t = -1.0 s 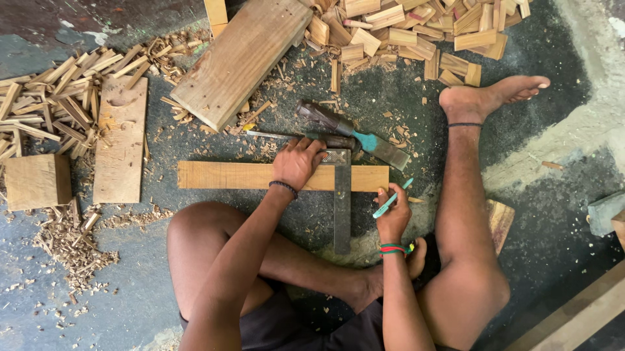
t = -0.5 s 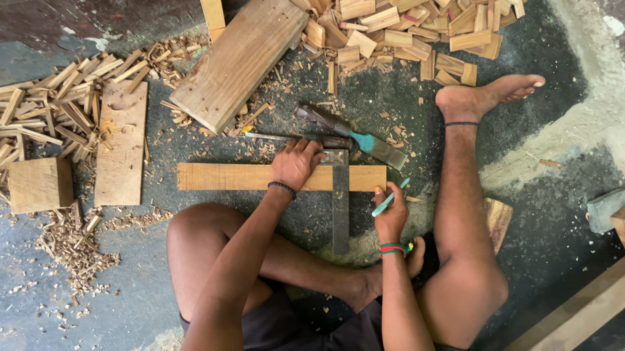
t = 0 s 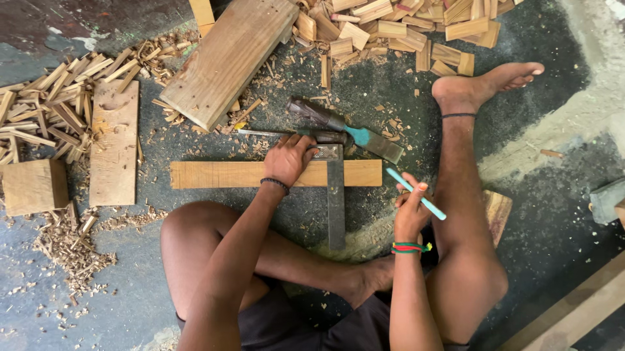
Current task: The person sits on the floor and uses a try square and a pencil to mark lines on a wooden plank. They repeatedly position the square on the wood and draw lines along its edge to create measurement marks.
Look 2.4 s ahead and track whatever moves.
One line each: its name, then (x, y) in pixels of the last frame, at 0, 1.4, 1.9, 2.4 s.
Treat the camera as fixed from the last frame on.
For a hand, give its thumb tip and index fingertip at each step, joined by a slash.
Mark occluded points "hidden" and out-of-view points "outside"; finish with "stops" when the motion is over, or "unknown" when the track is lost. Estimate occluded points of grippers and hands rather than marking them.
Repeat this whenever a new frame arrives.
turquoise pen: (416, 193) (369, 205) (374, 182) (370, 192)
right hand: (423, 184)/(405, 175) (359, 200)/(358, 196) (363, 178)/(367, 170) (360, 184)/(361, 178)

